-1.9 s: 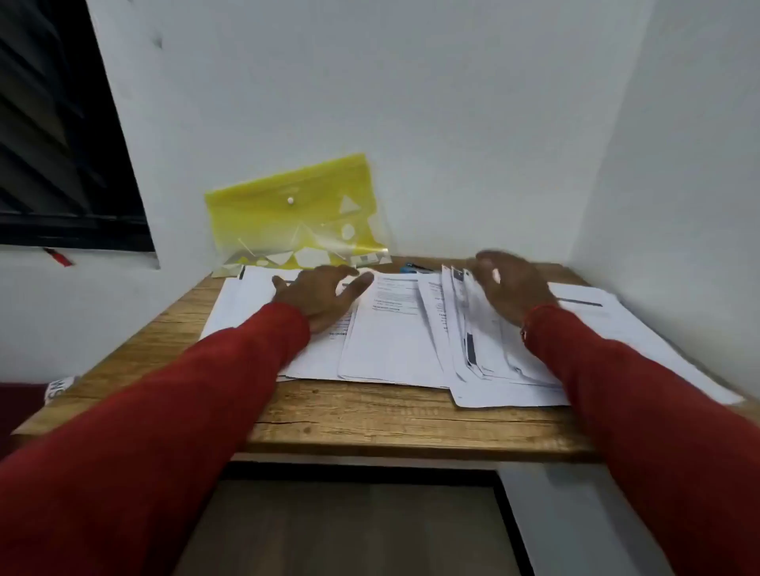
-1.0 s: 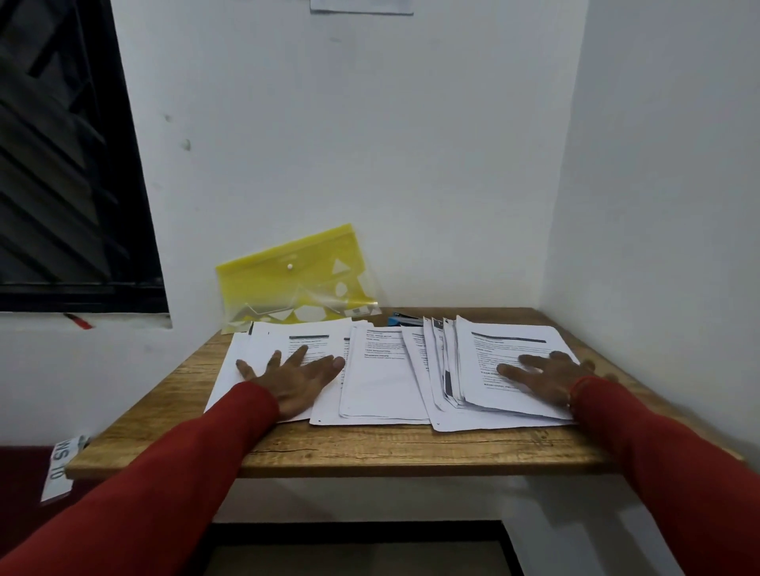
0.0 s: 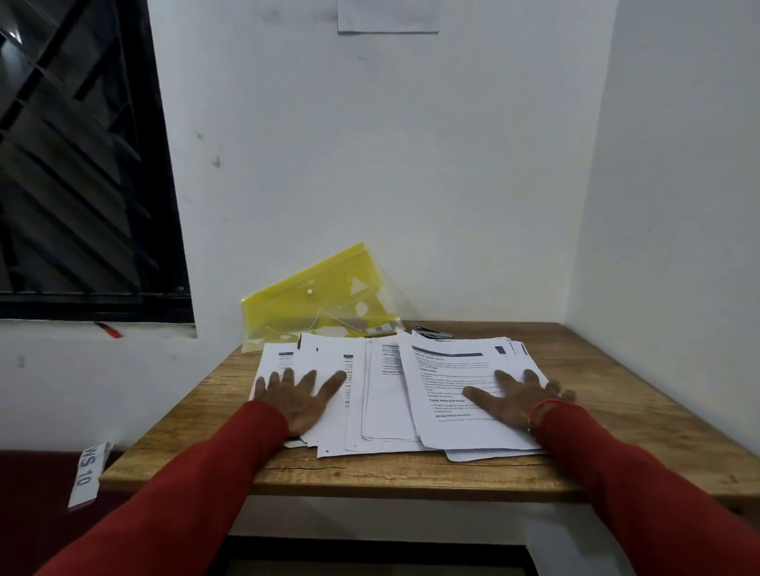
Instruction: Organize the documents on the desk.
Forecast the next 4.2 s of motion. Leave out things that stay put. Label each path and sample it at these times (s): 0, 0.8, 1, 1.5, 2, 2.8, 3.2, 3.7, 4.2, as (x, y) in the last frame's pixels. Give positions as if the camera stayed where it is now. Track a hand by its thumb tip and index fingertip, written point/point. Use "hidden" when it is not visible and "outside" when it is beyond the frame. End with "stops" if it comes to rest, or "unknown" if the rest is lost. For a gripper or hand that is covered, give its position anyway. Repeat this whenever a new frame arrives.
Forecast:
thick stack of printed documents: (392, 394) (414, 402) (422, 404) (411, 403) (424, 395) (436, 333) (446, 312) stops
printed sheet with thin dark header: (465, 392) (428, 401) (432, 403) (414, 405) (426, 393) (436, 335) (447, 314) stops
left hand: (344, 373)/(320, 364) (355, 366)/(342, 354) (354, 365)/(336, 354) (388, 357)/(363, 346) (380, 385)/(374, 377) (388, 310)/(379, 290) (402, 275)/(377, 255) (414, 260)/(377, 238) (415, 256)/(383, 236)
right hand: (463, 391)/(495, 374) (452, 380)/(493, 384) (464, 378)/(496, 380) (437, 393)/(468, 387) (455, 384)/(475, 368) (477, 321)/(482, 297) (492, 276)/(513, 250) (495, 249)/(512, 225) (427, 233)/(417, 157)

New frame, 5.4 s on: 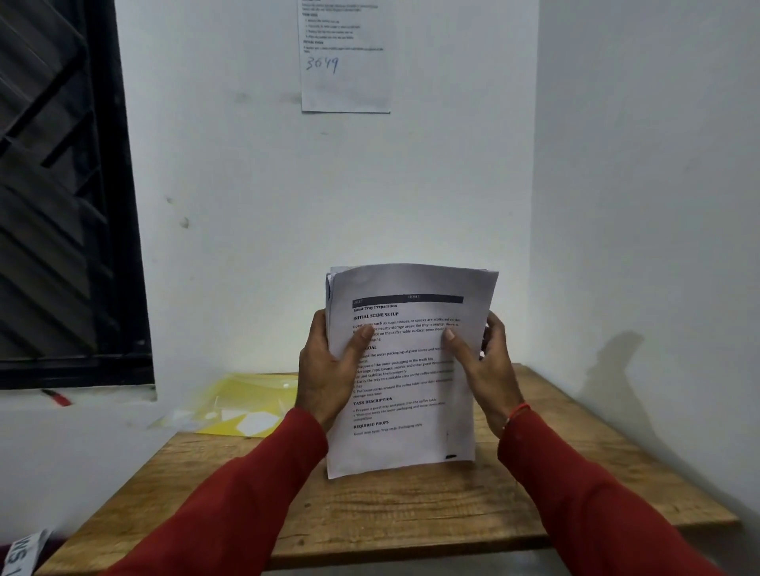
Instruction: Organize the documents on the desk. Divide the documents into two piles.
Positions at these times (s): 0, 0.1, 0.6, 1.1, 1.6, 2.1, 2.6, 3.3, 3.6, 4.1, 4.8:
thick stack of printed documents: (405, 371) (403, 370) (406, 365) (407, 367) (401, 372) (383, 374) (388, 372) (383, 374) (383, 371) (385, 373) (360, 380)
printed sheet with thin dark header: (405, 371) (403, 370) (406, 367) (409, 373) (400, 373) (381, 371) (396, 372) (513, 413) (518, 419) stops
sheets with dark bands, topped by page 2946: hidden hidden hidden hidden hidden hidden hidden (387, 372) (387, 369) (391, 366) (365, 374)
left hand: (368, 326)/(350, 316) (367, 325)/(349, 318) (364, 348)/(345, 339) (362, 364)/(350, 356) (355, 359)/(351, 348) (356, 385)/(358, 380) (356, 380)/(357, 379) (351, 383)/(354, 380) (349, 380)/(353, 378) (345, 378)/(348, 378) (308, 388)/(315, 390)
right hand: (444, 337)/(465, 315) (443, 344)/(454, 329) (451, 356)/(455, 340) (452, 378)/(454, 356) (441, 365)/(443, 354) (422, 376)/(426, 357) (428, 368)/(443, 360) (541, 404)/(548, 394) (521, 381)/(536, 361) (439, 363)/(440, 381) (413, 382)/(424, 377)

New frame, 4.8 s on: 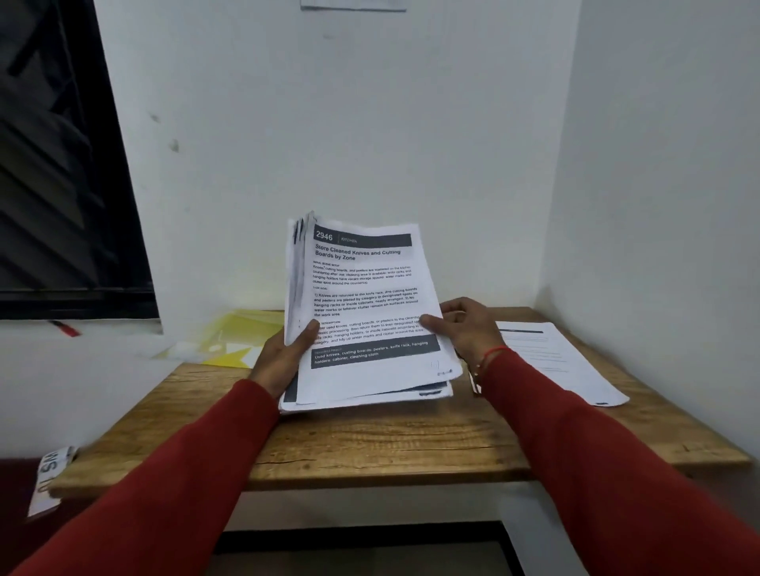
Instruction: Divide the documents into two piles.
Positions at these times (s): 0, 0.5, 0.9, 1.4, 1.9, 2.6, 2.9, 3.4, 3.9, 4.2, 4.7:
thick stack of printed documents: (366, 316) (284, 315) (321, 304) (356, 314) (365, 316) (366, 307) (359, 304) (342, 305) (344, 303) (338, 302) (294, 302)
sheets with dark bands, topped by page 2946: (372, 309) (429, 338) (421, 356) (450, 384) (450, 384) (450, 384) (450, 384) (418, 384) (439, 358) (477, 271) (364, 322)
left hand: (312, 322)/(319, 325) (234, 325)/(242, 323) (271, 312)/(279, 314) (314, 318)/(321, 319) (321, 319)/(325, 321) (316, 317)/(320, 316) (310, 313)/(313, 314) (296, 314)/(296, 313) (296, 313)/(297, 312) (293, 313)/(292, 311) (302, 315)/(303, 316)
right hand: (421, 320)/(433, 316) (469, 343)/(467, 335) (438, 357)/(438, 338) (427, 324)/(430, 324) (412, 328)/(428, 322) (421, 319)/(435, 318) (439, 314)/(439, 324) (426, 366)/(441, 346) (444, 343)/(448, 338) (525, 270)/(524, 276) (408, 324)/(407, 321)

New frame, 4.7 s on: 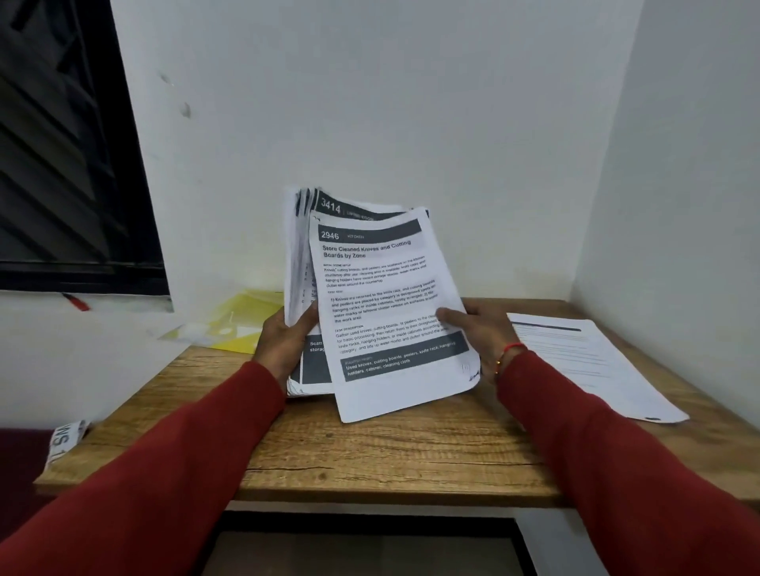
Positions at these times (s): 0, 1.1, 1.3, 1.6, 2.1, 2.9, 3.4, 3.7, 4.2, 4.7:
thick stack of printed documents: (311, 285) (369, 295) (368, 294) (363, 297) (311, 296) (372, 300) (357, 308) (349, 308) (315, 284) (375, 305)
sheets with dark bands, topped by page 2946: (389, 311) (511, 262) (508, 262) (473, 264) (399, 307) (528, 242) (482, 242) (454, 259) (417, 294) (540, 238)
right hand: (437, 315)/(435, 310) (531, 296)/(529, 289) (527, 295)/(524, 285) (500, 293)/(493, 282) (445, 309)/(444, 304) (528, 290)/(528, 280) (495, 288)/(486, 280) (477, 297)/(468, 288) (462, 304)/(464, 298) (536, 288)/(536, 283)

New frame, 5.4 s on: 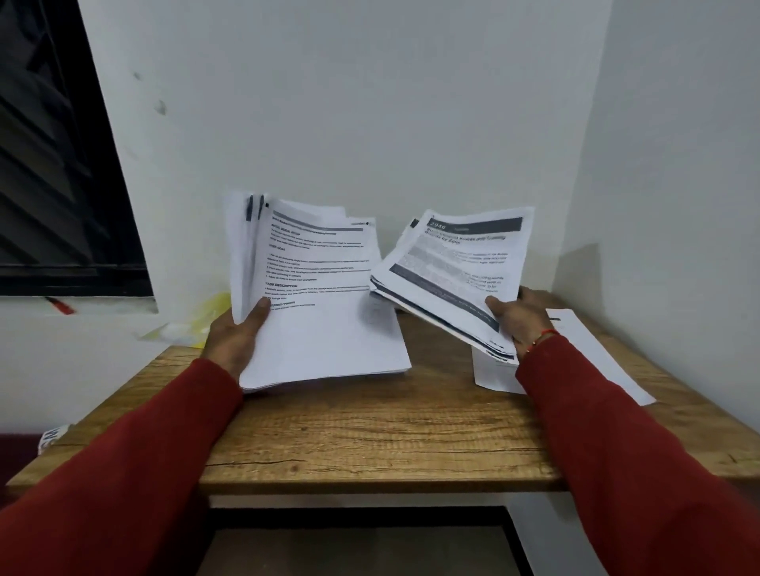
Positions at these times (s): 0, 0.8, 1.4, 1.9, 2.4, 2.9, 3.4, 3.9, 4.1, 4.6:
thick stack of printed documents: (318, 295) (276, 316) (310, 271) (220, 322) (167, 327) (237, 321) (225, 323) (251, 313) (203, 304) (155, 291)
sheets with dark bands, topped by page 2946: (461, 276) (323, 401) stops
white text sheets with circled mark: (325, 297) (271, 318) (288, 278) (203, 275) (323, 239) (208, 302) (317, 257) (391, 253) (371, 288) (218, 413)
left hand: (268, 296)/(265, 297) (210, 313)/(225, 322) (259, 305)/(265, 295) (152, 316)/(174, 321) (92, 346)/(110, 350) (190, 334)/(201, 326) (184, 317)/(206, 323) (178, 318)/(199, 322) (117, 311)/(139, 319) (65, 297)/(93, 309)
right hand: (485, 301)/(492, 289) (395, 268)/(380, 295) (363, 297)/(366, 272) (310, 287)/(322, 302) (391, 268)/(390, 281) (313, 299)/(309, 303) (384, 280)/(388, 286) (429, 288)/(432, 279) (416, 303)/(416, 292) (293, 343)/(299, 328)

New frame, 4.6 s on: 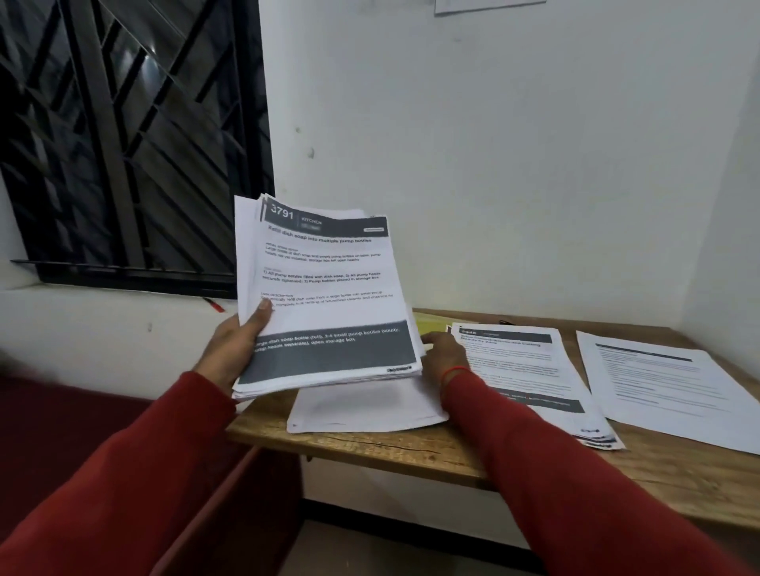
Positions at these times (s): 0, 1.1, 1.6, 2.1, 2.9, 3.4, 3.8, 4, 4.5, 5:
thick stack of printed documents: (323, 299) (451, 303) (452, 302) (436, 306) (436, 309) (433, 311) (388, 301) stops
sheets with dark bands, topped by page 2946: (525, 380) (525, 380) (525, 380) (564, 385) (558, 381) (645, 282) (506, 329) (502, 329) (505, 325) (508, 319)
white text sheets with circled mark: (368, 401) (393, 410) stops
left hand: (271, 299)/(280, 309) (400, 304)/(406, 308) (399, 306)/(408, 311) (392, 309)/(394, 311) (390, 308)/(393, 312) (389, 310)/(393, 314) (397, 312)/(402, 319) (398, 308)/(403, 315) stops
right hand: (415, 353)/(417, 340) (519, 316)/(529, 309) (530, 310)/(530, 311) (538, 372)/(567, 345) (543, 372)/(554, 346) (666, 295)/(667, 296) (509, 327)/(507, 324) (508, 325)/(507, 322) (513, 321)/(511, 317) (517, 317)/(514, 314)

